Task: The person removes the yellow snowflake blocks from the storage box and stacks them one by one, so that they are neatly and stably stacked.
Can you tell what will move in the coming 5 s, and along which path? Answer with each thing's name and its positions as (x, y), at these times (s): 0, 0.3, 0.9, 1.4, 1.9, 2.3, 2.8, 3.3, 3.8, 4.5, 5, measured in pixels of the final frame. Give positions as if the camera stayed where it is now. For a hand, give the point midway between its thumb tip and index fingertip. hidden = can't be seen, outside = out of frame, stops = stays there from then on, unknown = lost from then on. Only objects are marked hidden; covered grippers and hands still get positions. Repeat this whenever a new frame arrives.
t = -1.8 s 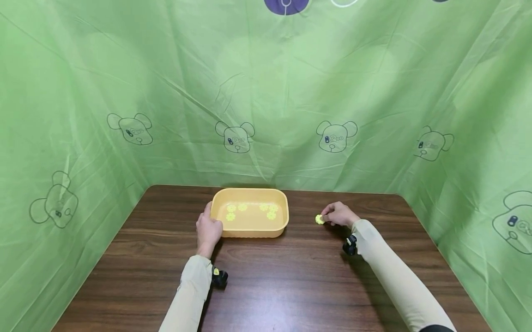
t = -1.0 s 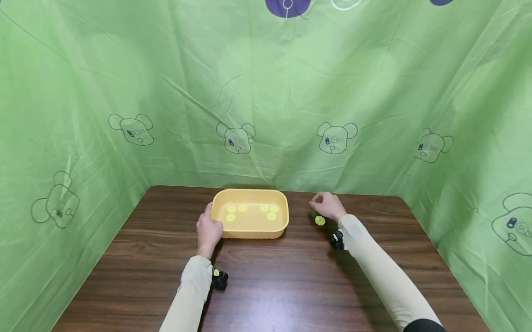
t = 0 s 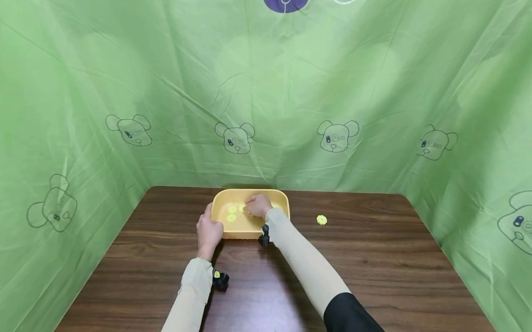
yellow snowflake block: (242, 208) (243, 209) (246, 213) (246, 213) (249, 207) (274, 189) (317, 192) (324, 212) (322, 218) stops
right hand: (242, 207) (241, 210) (244, 215) (245, 215) (249, 207) (273, 188) (316, 191) (324, 210) (322, 217) stops

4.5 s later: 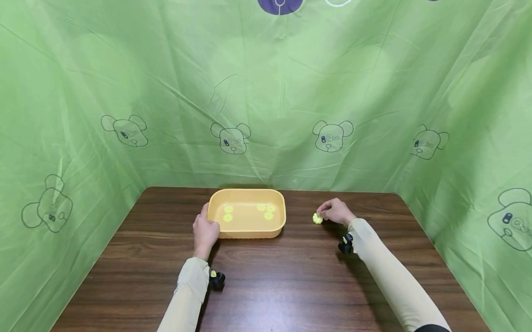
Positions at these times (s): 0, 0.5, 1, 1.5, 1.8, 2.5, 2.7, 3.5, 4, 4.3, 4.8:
right hand: (318, 215) (317, 217) (319, 218) (318, 218) (319, 218) (318, 217) (314, 210) (245, 198) (228, 217) stops

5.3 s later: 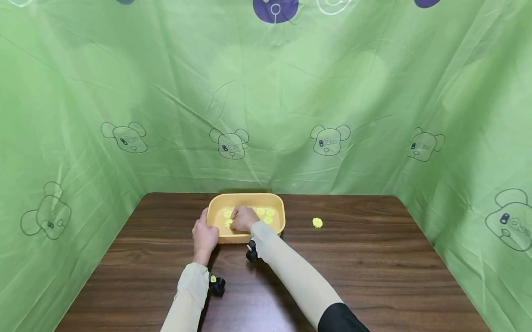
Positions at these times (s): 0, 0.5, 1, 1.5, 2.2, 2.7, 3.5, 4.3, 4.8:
yellow snowflake block: (229, 223) (245, 208) (292, 181) (316, 206) (318, 221) stops
right hand: (229, 226) (244, 209) (292, 179) (316, 204) (318, 218) stops

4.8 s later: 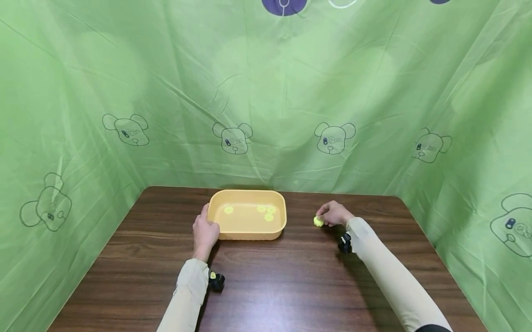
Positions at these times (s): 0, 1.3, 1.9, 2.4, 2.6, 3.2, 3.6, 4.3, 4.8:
right hand: (318, 220) (305, 203) (259, 193) (258, 210) stops

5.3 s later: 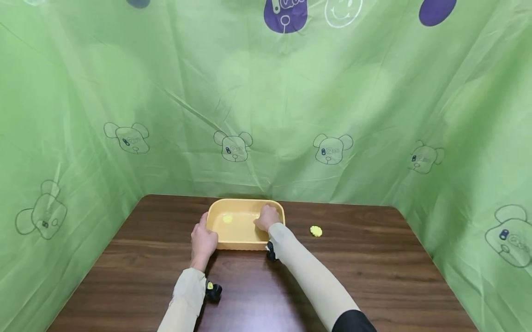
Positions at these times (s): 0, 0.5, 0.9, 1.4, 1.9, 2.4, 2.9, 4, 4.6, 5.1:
yellow snowflake block: hidden hidden (286, 198) (310, 209) (315, 225) stops
right hand: (257, 222) (257, 218) (284, 198) (309, 208) (313, 222) (312, 225) (310, 232) stops

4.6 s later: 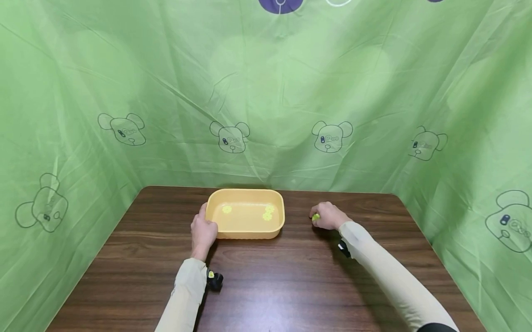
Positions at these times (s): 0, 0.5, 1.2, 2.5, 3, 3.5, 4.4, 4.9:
yellow snowflake block: (267, 216) (267, 216) (267, 216) (266, 216) (266, 216) (266, 215) (309, 189) (320, 211)
right hand: (313, 221) (312, 221) (283, 197) (267, 219) (267, 218) (267, 217) (309, 190) (320, 209)

